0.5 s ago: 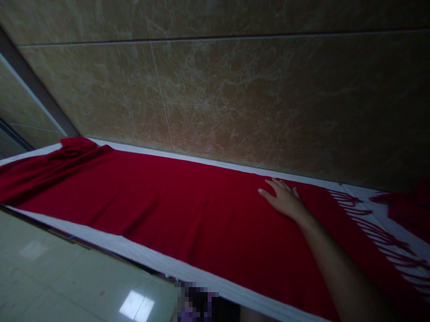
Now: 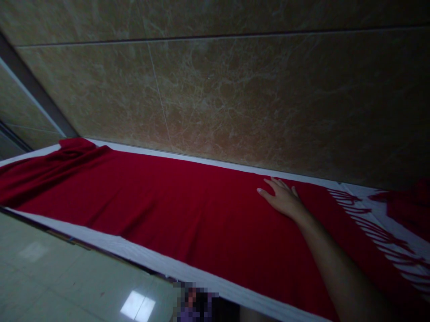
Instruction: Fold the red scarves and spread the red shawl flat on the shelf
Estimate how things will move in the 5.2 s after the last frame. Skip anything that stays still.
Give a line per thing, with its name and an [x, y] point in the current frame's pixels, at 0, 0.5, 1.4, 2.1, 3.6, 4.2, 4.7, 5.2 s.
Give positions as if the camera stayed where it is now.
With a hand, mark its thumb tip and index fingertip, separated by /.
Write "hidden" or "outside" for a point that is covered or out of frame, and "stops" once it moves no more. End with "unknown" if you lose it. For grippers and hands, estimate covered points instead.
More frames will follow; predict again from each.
right hand: [259, 188]/[264, 180] [260, 189]/[264, 180] [260, 187]/[264, 179] [257, 177]/[257, 184] [259, 178]/[260, 190] [260, 176]/[262, 190] [257, 179]/[261, 193] [257, 179]/[260, 194]

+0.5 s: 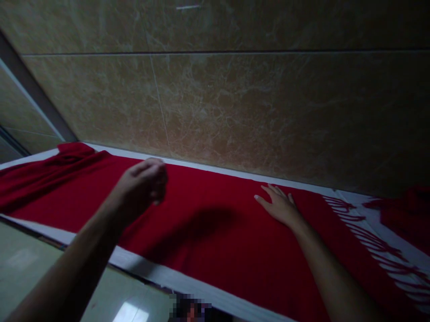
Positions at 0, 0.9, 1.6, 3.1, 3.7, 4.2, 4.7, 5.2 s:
left hand: [164, 161]/[171, 173] [246, 191]/[245, 195] [251, 198]/[251, 197] [261, 207]/[254, 206] [262, 207]/[260, 203] [260, 205]/[260, 204] [260, 205]/[257, 204] [258, 201]/[258, 201]
right hand: [257, 195]/[261, 186] [257, 194]/[261, 186] [253, 185]/[254, 191] [255, 187]/[256, 198] [256, 185]/[258, 198] [253, 187]/[257, 201] stops

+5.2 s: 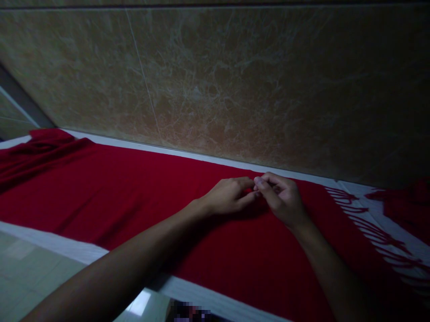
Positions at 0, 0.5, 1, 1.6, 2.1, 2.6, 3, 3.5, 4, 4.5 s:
left hand: [259, 194]/[259, 194] [256, 189]/[256, 190] [249, 174]/[241, 186] [250, 171]/[244, 186] [249, 171]/[245, 187] [250, 173]/[244, 187] [251, 174]/[245, 189] [251, 176]/[245, 190] [252, 178]/[244, 191] [254, 187]/[251, 198]

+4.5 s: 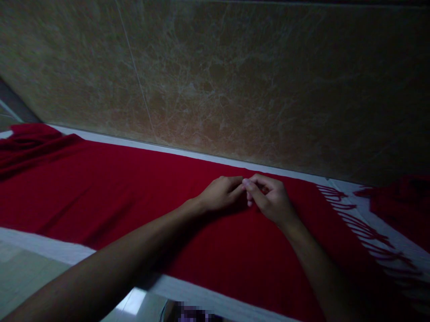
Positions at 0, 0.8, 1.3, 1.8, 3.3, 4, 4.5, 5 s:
left hand: [248, 185]/[245, 196] [237, 184]/[235, 182] [236, 179]/[237, 179] [239, 188]/[238, 186] [235, 184]/[248, 178] [237, 184]/[249, 176] stops
right hand: [244, 180]/[249, 196] [256, 182]/[251, 176] [253, 181]/[250, 175] [262, 181]/[250, 172] [261, 177]/[249, 172] [259, 176]/[249, 171] stops

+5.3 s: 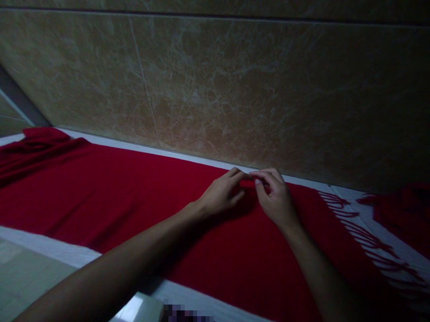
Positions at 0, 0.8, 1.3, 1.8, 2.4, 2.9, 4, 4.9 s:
left hand: [242, 191]/[253, 181] [244, 191]/[254, 182] [251, 193]/[250, 193] [256, 199]/[258, 193] [254, 199]/[257, 196] [254, 196]/[257, 194] [249, 179]/[242, 194] [247, 179]/[247, 189]
right hand: [260, 180]/[249, 176] [262, 180]/[249, 178] [260, 180]/[248, 177] [252, 183]/[244, 179] [249, 184]/[242, 180] [248, 185]/[242, 180] stops

